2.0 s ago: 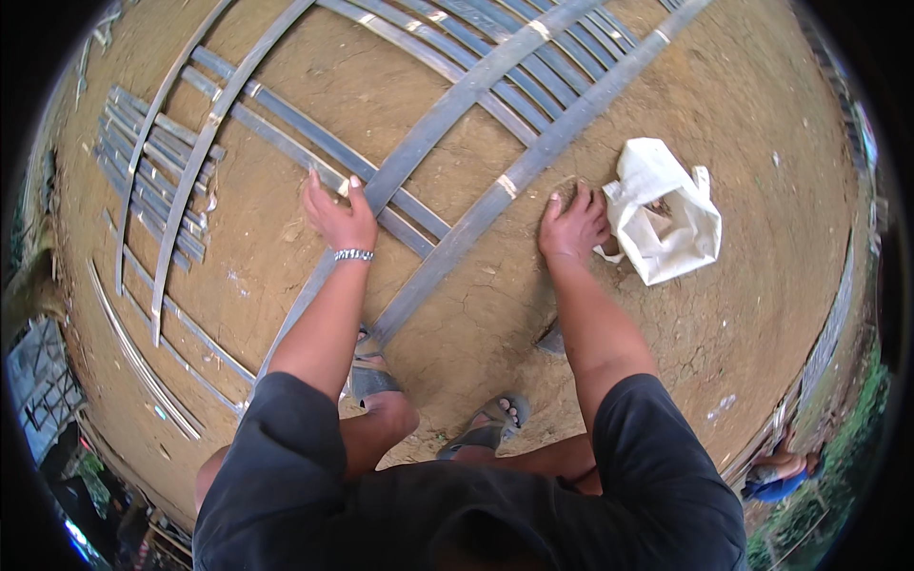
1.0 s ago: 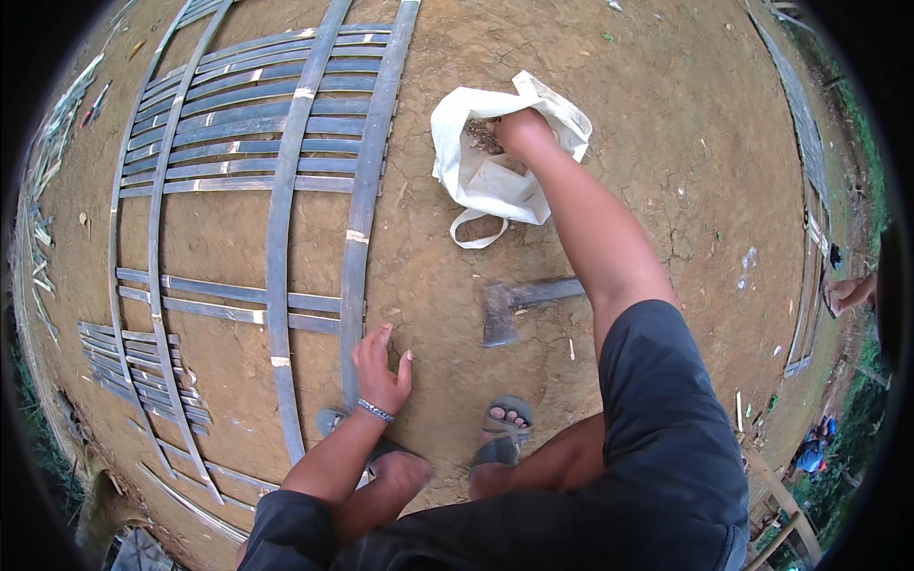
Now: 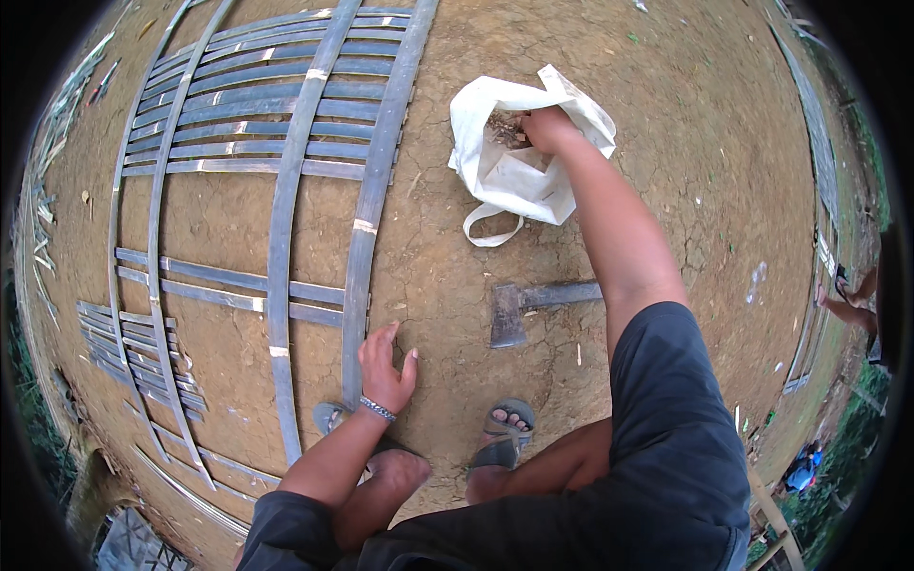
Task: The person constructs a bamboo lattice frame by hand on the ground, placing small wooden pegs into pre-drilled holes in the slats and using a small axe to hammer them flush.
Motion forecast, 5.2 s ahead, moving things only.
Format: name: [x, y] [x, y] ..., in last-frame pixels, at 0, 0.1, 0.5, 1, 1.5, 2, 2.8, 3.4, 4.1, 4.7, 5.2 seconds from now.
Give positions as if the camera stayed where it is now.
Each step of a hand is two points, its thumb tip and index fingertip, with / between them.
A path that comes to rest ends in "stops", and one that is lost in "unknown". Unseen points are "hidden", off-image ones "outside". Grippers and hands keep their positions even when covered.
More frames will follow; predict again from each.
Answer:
small axe: [531, 300] [531, 300] [531, 300] [531, 300] [531, 300] [531, 300] [531, 300] [539, 298] [538, 297] [526, 313] [401, 333]
small thin pegs: hidden hidden [537, 162] [506, 278] [468, 347] [453, 359] [409, 338] [363, 319] stops
left hand: [410, 355]/[394, 324] [411, 353]/[395, 323] [458, 302]/[451, 271] [497, 294]/[503, 274] [465, 350]/[463, 347] [438, 353]/[440, 346] [406, 336]/[405, 333] [365, 321]/[361, 319] stops
right hand: [522, 123]/[525, 122] [522, 121]/[528, 122] [537, 166]/[533, 162] [505, 284]/[495, 285] [473, 344]/[469, 355] [467, 350]/[463, 355] [487, 336]/[485, 331] [583, 304]/[571, 274] [580, 297]/[561, 271] [561, 330]/[548, 301] [442, 344]/[419, 315]

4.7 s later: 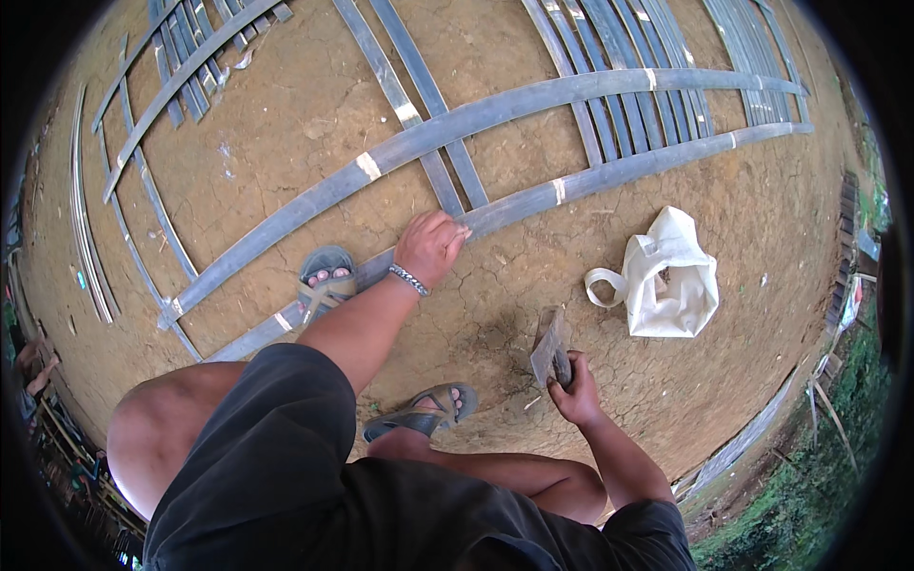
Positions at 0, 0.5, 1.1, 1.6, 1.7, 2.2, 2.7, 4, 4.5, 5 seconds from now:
small axe: [553, 353] [504, 288] [505, 274] [517, 285] [530, 311] [485, 264] [492, 269] [564, 269] [552, 268] [552, 268]
greenish-gray bamboo slat: [278, 10] [278, 10] [278, 10] [278, 10] [278, 10] [278, 10] [278, 10] [278, 10] outside outside
left hand: [464, 235]/[460, 233] [462, 234]/[461, 232] [461, 233]/[462, 224] [440, 216]/[443, 203] [441, 215]/[445, 203] [438, 216]/[443, 202] [439, 216]/[442, 203] [357, 117]/[360, 104] [298, 12]/[280, 21] [293, 18]/[276, 26]
right hand: [552, 382]/[564, 357] [500, 318]/[512, 284] [507, 309]/[514, 275] [504, 319]/[511, 281] [504, 317]/[510, 282] [496, 309]/[502, 273] [498, 311]/[501, 278] [567, 267]/[596, 252] [607, 209]/[622, 218] [597, 200]/[623, 217]

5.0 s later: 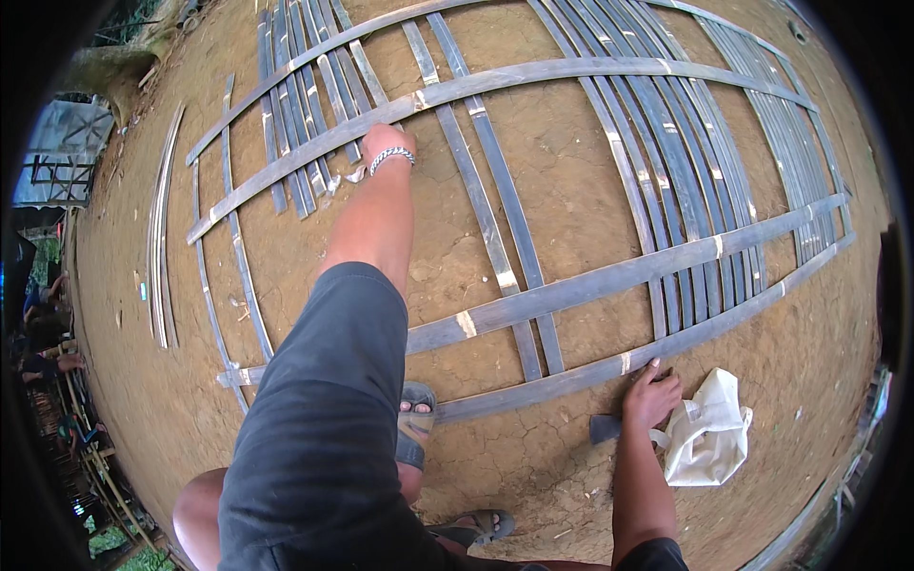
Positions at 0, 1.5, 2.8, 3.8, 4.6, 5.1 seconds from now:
greenish-gray bamboo slat: [363, 64] [460, 239] [469, 257] [466, 254] [475, 279] [475, 279]
left hand: [406, 135]/[388, 138] [487, 284]/[459, 286] [488, 283]/[460, 273] [490, 287]/[464, 281] [518, 356]/[530, 353] [514, 433]/[518, 406]
right hand: [655, 362]/[676, 375] [652, 353]/[670, 372] [653, 353]/[670, 371] [653, 352]/[670, 371] [646, 381]/[678, 374] [614, 455]/[647, 434]

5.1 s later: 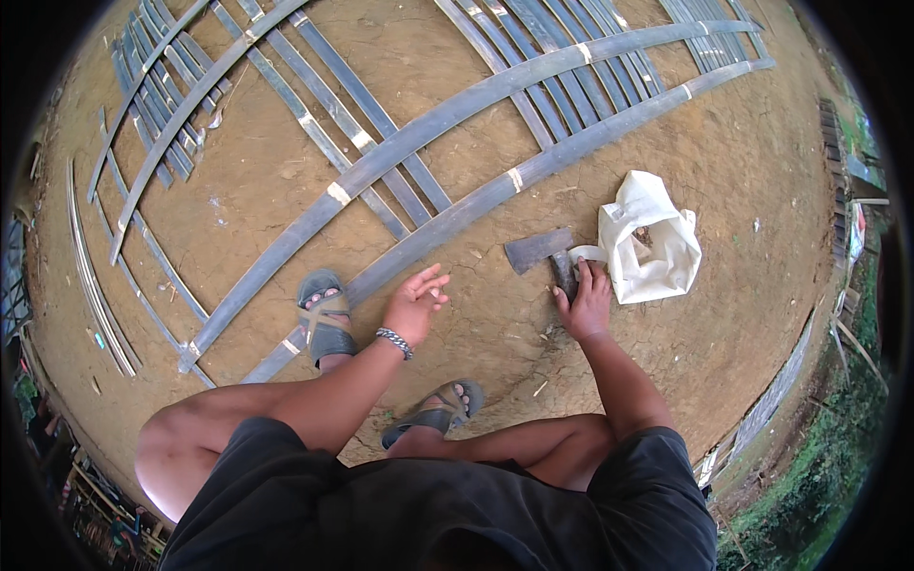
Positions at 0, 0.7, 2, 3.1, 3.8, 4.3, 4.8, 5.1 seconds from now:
small axe: [554, 257] [558, 255] [560, 286] [468, 279] [485, 296] [463, 279] stops
left hand: [437, 291]/[432, 265] [420, 258]/[415, 248] [424, 251]/[419, 251] [418, 254]/[417, 253] [387, 236]/[383, 220] [388, 244]/[383, 220] stops
right hand: [557, 289]/[583, 258] [556, 288]/[582, 259] [543, 329]/[556, 309] [479, 320]/[480, 288] stops

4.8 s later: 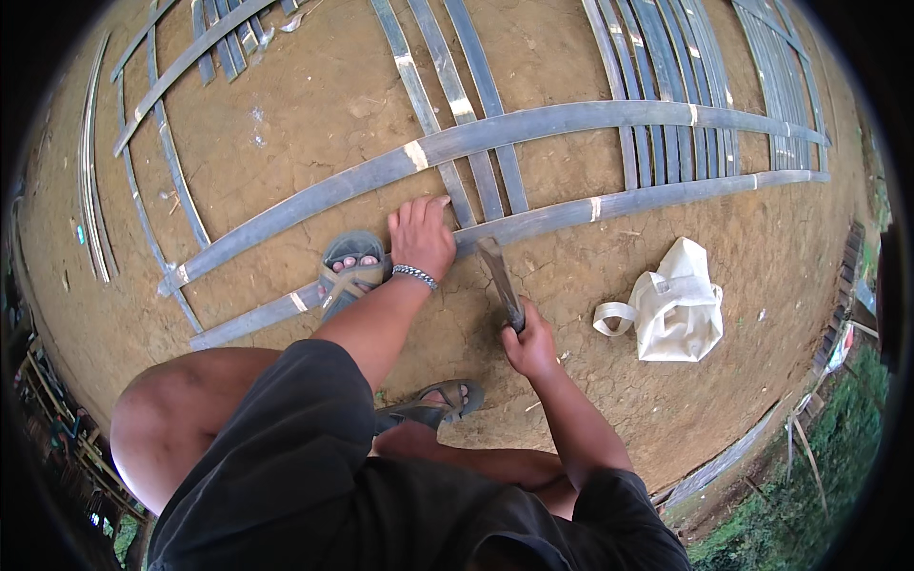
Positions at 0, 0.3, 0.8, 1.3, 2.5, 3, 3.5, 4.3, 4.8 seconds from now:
small axe: [503, 283] [498, 279] [503, 313] [580, 313] stops
right hand: [506, 327]/[514, 302] [505, 326]/[514, 300] [509, 327]/[518, 298] [587, 349]/[604, 330] [578, 334]/[599, 316] [584, 346]/[606, 327] stops

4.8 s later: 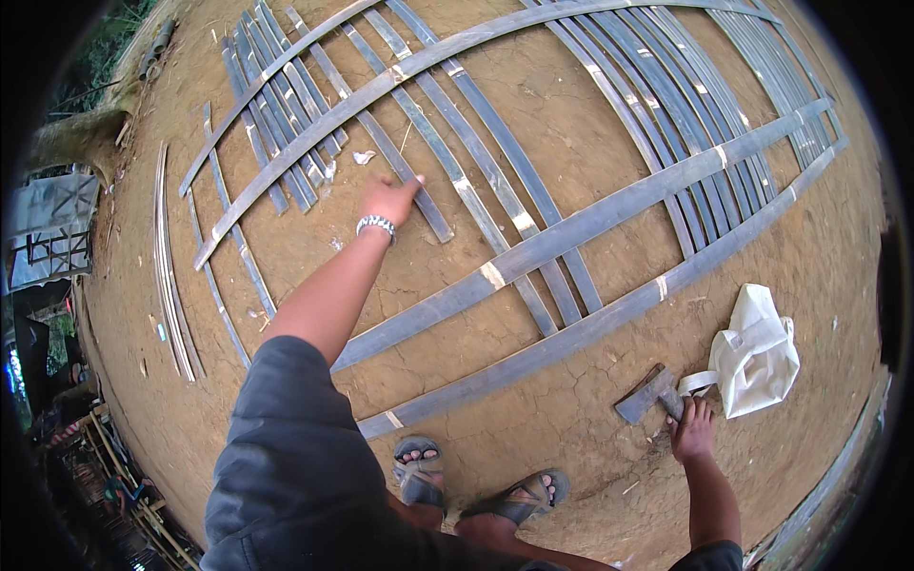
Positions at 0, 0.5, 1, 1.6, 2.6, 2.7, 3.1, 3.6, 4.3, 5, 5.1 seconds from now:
gray bamboo slat: [368, 124] [406, 161] [424, 175] stops
left hand: [421, 186]/[390, 184] [461, 232]/[425, 219] [468, 230]/[447, 232] [474, 233]/[457, 244] [472, 237]/[447, 237] [471, 237]/[447, 238] [469, 235]/[447, 237] [468, 232]/[449, 240] [464, 251]/[421, 242] [498, 330]/[489, 310] [504, 322]/[490, 308]

